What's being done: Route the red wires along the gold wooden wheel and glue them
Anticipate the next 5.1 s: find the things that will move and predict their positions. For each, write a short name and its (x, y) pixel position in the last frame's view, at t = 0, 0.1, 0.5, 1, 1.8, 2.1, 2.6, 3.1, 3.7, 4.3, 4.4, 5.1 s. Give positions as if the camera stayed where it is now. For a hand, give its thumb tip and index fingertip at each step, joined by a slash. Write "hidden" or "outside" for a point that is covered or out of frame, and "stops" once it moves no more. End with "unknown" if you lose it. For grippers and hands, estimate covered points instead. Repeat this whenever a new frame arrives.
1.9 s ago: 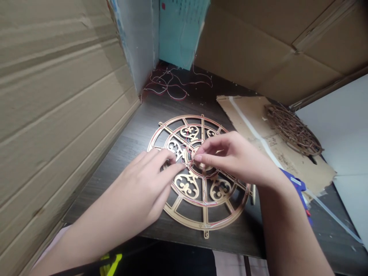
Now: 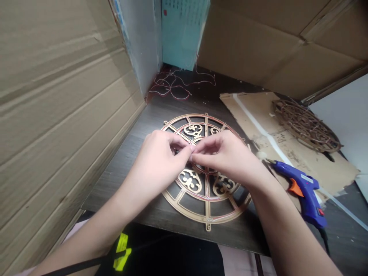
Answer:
left hand: (192, 149)/(196, 153) (189, 149)/(194, 153) (188, 156)/(192, 158) (187, 157)/(193, 160) (188, 158)/(195, 160) (188, 157)/(196, 159) (188, 158)/(194, 159) (187, 158)/(194, 158) (188, 159)/(192, 160) (182, 163)/(186, 165) (180, 165)/(183, 166) (177, 166)/(181, 167)
right hand: (193, 164)/(191, 162) (194, 162)/(192, 158) (198, 160)/(200, 166) (196, 162)/(196, 165) (199, 162)/(191, 162) (200, 163)/(194, 163) (199, 163)/(193, 163) (196, 159)/(199, 163) (208, 148)/(211, 153) (208, 151)/(212, 155) (208, 152)/(212, 156) (208, 154)/(210, 159)

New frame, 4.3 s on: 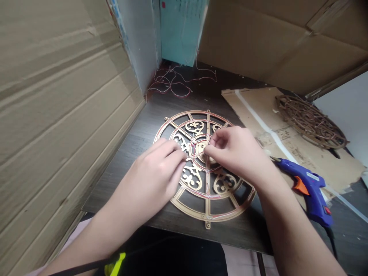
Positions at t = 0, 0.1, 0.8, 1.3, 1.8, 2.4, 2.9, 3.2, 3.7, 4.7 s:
thin red wire: (194, 152) (193, 151) (192, 151) (184, 155) (189, 152) (187, 152) (181, 157) (181, 157) (179, 157) (185, 154)
left hand: (184, 162)/(187, 164) (181, 164)/(184, 165) (178, 165)/(182, 167) (173, 163)/(177, 163) (168, 162)/(175, 163) (169, 163)/(173, 172) (169, 163)/(174, 170) (169, 164)/(174, 172) (168, 164)/(175, 167) (170, 168)/(178, 169)
right hand: (210, 150)/(214, 153) (210, 150)/(214, 154) (210, 153)/(212, 157) (192, 162)/(187, 168) (211, 145)/(206, 148) (246, 167)/(245, 169) (191, 168)/(184, 170) (190, 169)/(178, 168) (189, 169)/(180, 168) (197, 162)/(189, 168)

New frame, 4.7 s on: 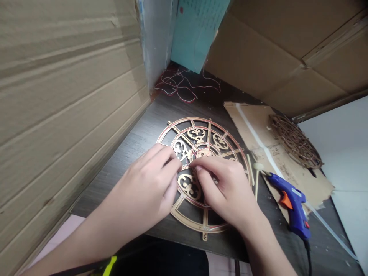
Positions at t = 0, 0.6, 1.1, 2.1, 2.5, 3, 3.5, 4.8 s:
left hand: (173, 173)/(180, 175) (171, 175)/(182, 173) (169, 178)/(186, 172) (170, 177)/(187, 174) (173, 175)/(185, 175) (174, 173)/(183, 175) (173, 174)/(186, 171) (175, 178)/(191, 173)
right hand: (201, 170)/(191, 175) (200, 174)/(189, 171) (204, 171)/(192, 169) (202, 173)/(191, 169) (201, 174)/(192, 170) (201, 176)/(191, 172) (201, 175)/(192, 171) (277, 194)/(290, 208)

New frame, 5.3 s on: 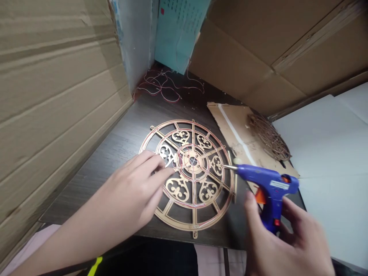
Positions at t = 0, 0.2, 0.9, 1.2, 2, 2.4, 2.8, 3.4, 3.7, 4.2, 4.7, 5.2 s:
blue hot glue gun: (271, 188) (238, 187) (220, 189) (219, 188) (220, 192) (219, 192) (219, 194) (220, 195) (271, 192) (259, 188) stops
right hand: (247, 199)/(285, 192) (224, 192)/(249, 194) (209, 196)/(231, 196) (210, 195)/(229, 197) (212, 203)/(230, 200) (211, 204)/(227, 203) (211, 204)/(227, 205) (214, 208)/(233, 204) (247, 196)/(288, 198) (245, 182)/(253, 180) (191, 160)/(188, 155) (206, 159)/(211, 157)

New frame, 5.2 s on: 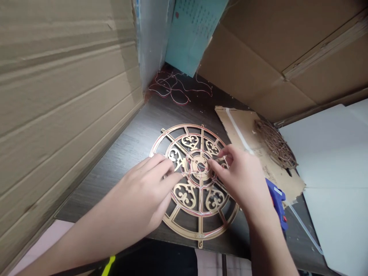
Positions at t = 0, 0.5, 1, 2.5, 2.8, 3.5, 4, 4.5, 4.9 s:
left hand: (166, 188)/(186, 181) (166, 188)/(184, 182) (167, 187)/(186, 179) (166, 187)/(184, 181) (167, 187)/(184, 181) (168, 187)/(178, 187) (169, 184)/(184, 179) stops
right hand: (214, 163)/(219, 161) (202, 175)/(199, 177) (199, 167)/(192, 168) (191, 174)/(185, 173) (191, 174)/(183, 164) (190, 173)/(184, 171) (190, 174)/(186, 176) (193, 175)/(188, 179) (192, 175)/(187, 180)

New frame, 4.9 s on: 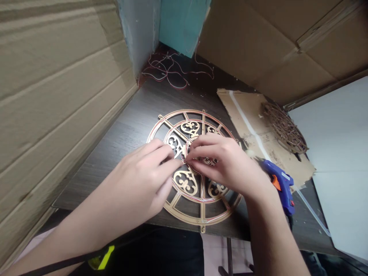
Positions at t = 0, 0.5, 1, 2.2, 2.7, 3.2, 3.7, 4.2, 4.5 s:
left hand: (167, 172)/(184, 167) (169, 171)/(184, 168) (169, 172)/(179, 172) (170, 171)/(182, 169) (168, 173)/(186, 166) stops
right hand: (192, 161)/(187, 167) (195, 171)/(191, 177) (192, 177)/(186, 176) (205, 170)/(201, 172) (194, 162)/(191, 166) (193, 161)/(190, 167) (192, 159)/(191, 166) (195, 160)/(191, 166) (201, 169)/(189, 169)

